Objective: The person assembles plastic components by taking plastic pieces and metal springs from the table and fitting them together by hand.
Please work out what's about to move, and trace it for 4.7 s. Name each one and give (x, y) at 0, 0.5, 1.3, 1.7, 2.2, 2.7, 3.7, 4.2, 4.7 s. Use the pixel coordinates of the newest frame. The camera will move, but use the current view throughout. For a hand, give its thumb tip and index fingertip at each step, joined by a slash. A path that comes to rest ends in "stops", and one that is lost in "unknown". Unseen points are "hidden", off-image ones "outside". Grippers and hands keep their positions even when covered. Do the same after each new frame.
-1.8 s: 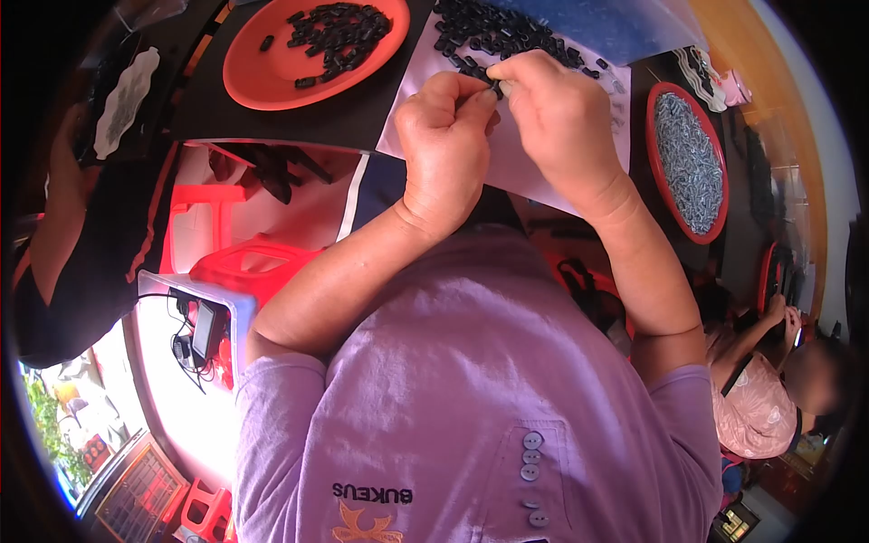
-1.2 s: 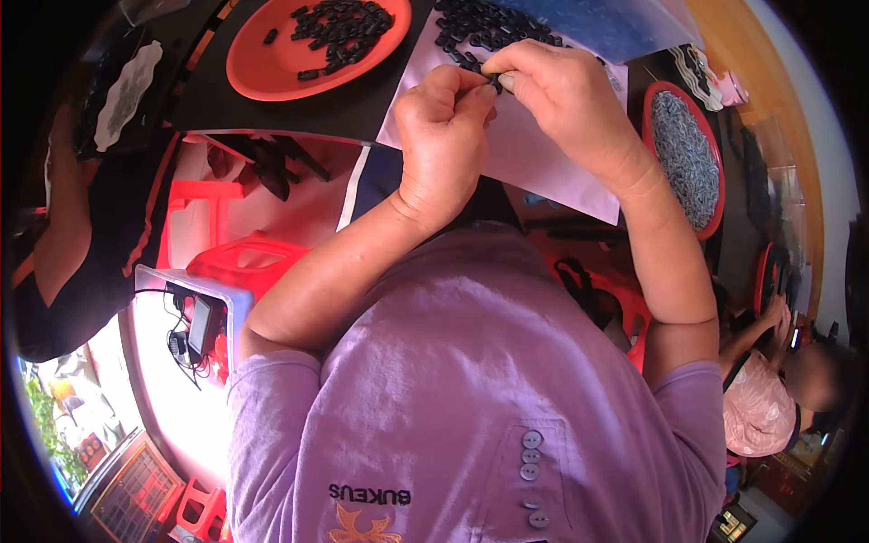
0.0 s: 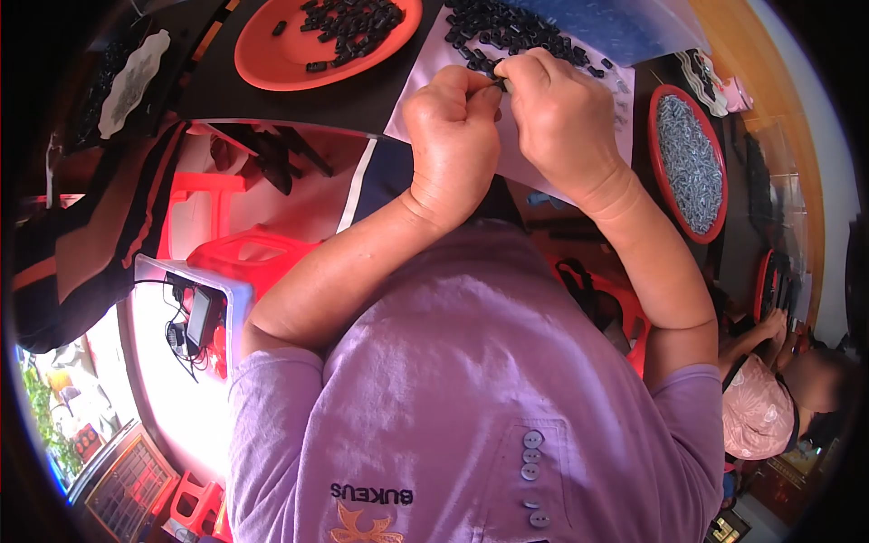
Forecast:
right hand: (509, 95)/(517, 84) (514, 97)/(521, 87) (519, 88)/(518, 81) (512, 98)/(516, 88) (514, 96)/(501, 78) (523, 84)/(508, 77) (518, 86)/(504, 79) (519, 95)/(504, 89) (521, 94)/(516, 88)

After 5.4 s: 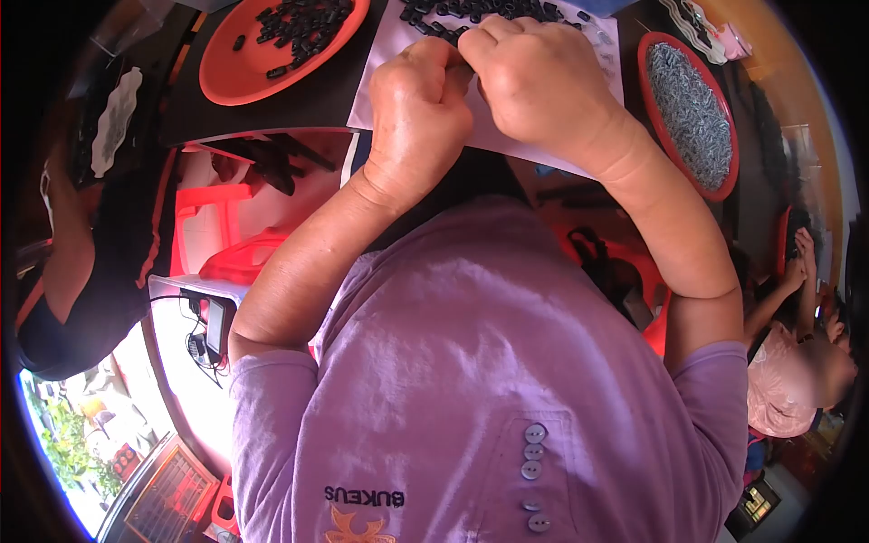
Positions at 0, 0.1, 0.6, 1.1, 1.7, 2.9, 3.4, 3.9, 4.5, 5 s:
black plastic housing: (462, 59) (462, 59) (466, 55) (464, 55) (461, 53) (457, 58) (463, 57) (466, 55) (463, 74) (447, 71)
small black plastic plunger: hidden hidden hidden hidden hidden (467, 51) (500, 50) (502, 77) stops
left hand: (458, 69)/(458, 62) (458, 69)/(458, 63) (458, 65)/(463, 60) (456, 65)/(464, 61) (456, 63)/(457, 61) (456, 72)/(458, 60) (462, 64)/(462, 57) (459, 60)/(470, 58) (457, 71)/(464, 72) (441, 79)/(446, 70)
right hand: (488, 65)/(483, 60) (487, 65)/(483, 60) (487, 51)/(469, 42) (483, 33)/(454, 22) (467, 39)/(452, 38) (481, 46)/(448, 30) (519, 45)/(503, 27) (513, 68)/(505, 46) (493, 76)/(489, 66) outside

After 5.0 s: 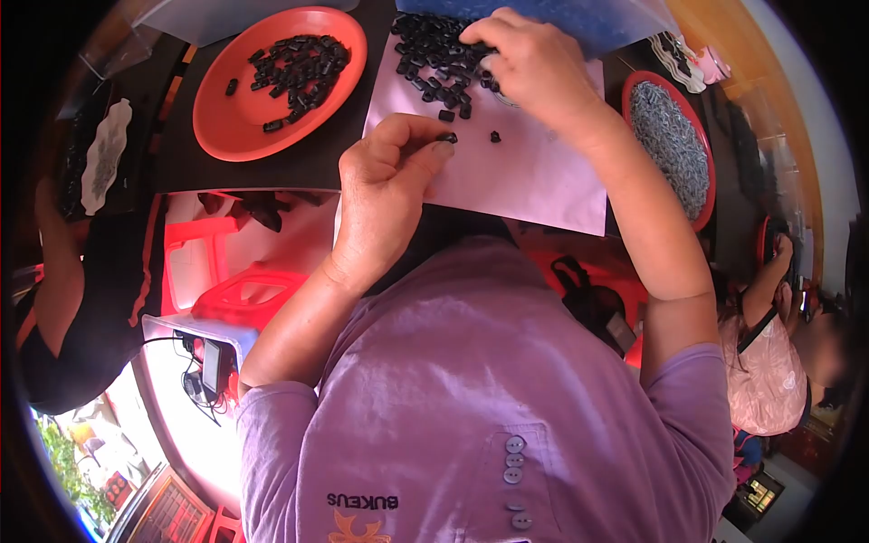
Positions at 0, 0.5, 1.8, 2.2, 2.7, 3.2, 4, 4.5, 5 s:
black plastic housing: (448, 138) (451, 136) (481, 26) (488, 26) (487, 24) (495, 84) (473, 110) (472, 129) (474, 133)
small black plastic plunger: hidden hidden hidden (473, 98) (487, 90) (504, 82) (477, 106) (476, 126) (477, 130)
left hand: (443, 147)/(446, 136) (445, 145)/(447, 135) (469, 24)/(481, 32) (469, 24)/(482, 27) (472, 25)/(487, 29) (488, 86)/(493, 83) (467, 115)/(472, 111) (465, 132)/(467, 128) (468, 136)/(473, 133)
right hand: (494, 53)/(475, 40) (498, 63)/(490, 61) (477, 104)/(461, 91) (485, 100)/(472, 83) (489, 102)/(491, 88) (520, 82)/(510, 78) (493, 107)/(490, 104) (492, 123)/(478, 115) (492, 117)/(468, 103)

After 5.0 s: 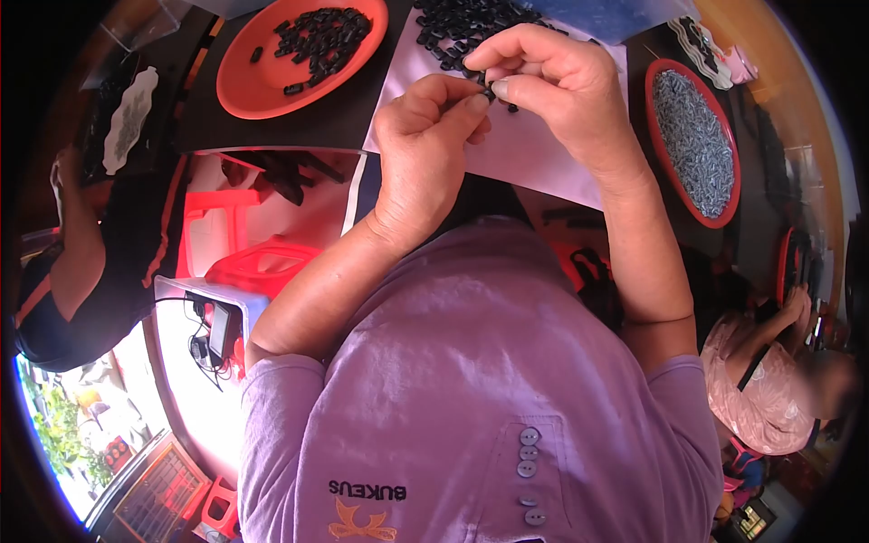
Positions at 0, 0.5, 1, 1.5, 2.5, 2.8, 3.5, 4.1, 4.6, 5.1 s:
black plastic housing: hidden hidden hidden hidden hidden hidden hidden (529, 90) (503, 108) (488, 104)
left hand: (481, 96)/(487, 95) (480, 94)/(488, 95) (483, 95)/(491, 96) (486, 99)/(491, 100) (466, 89)/(474, 92) (450, 111)/(463, 100) (533, 61)/(540, 52) (516, 92)/(520, 86) (497, 114)/(498, 100) (493, 113)/(495, 103)
right hand: (505, 79)/(480, 63) (508, 82)/(483, 61) (506, 80)/(483, 61) (506, 83)/(475, 77) (478, 100)/(461, 79) (447, 118)/(450, 95) (621, 85)/(620, 70) (588, 117)/(587, 113) (587, 120)/(581, 110) (593, 116)/(587, 107)

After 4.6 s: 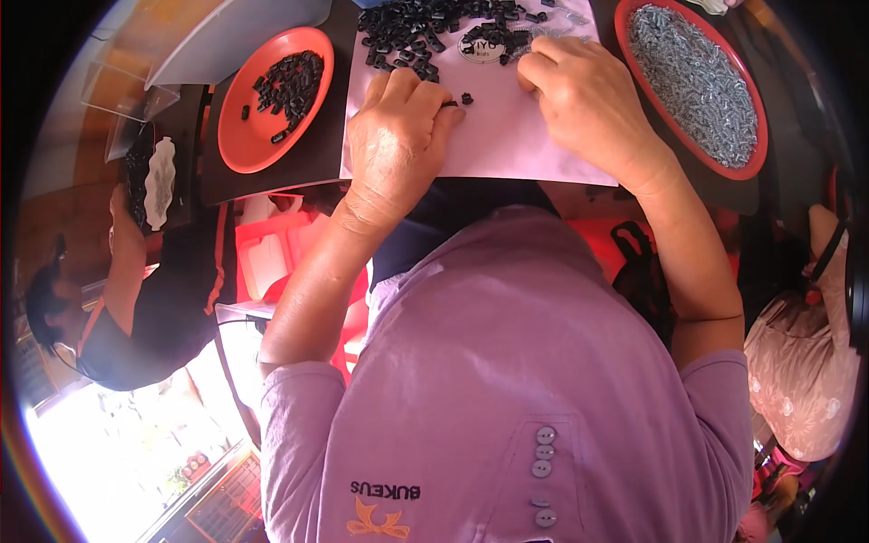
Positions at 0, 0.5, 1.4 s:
black plastic housing: (449, 105) (434, 106) (406, 108)
small metal spring: hidden (542, 81) (467, 92)
left hand: (446, 113)/(442, 98) (441, 113)/(438, 103) (400, 113)/(397, 103)
right hand: (545, 88)/(534, 79) (548, 82)/(537, 74) (463, 91)/(451, 82)

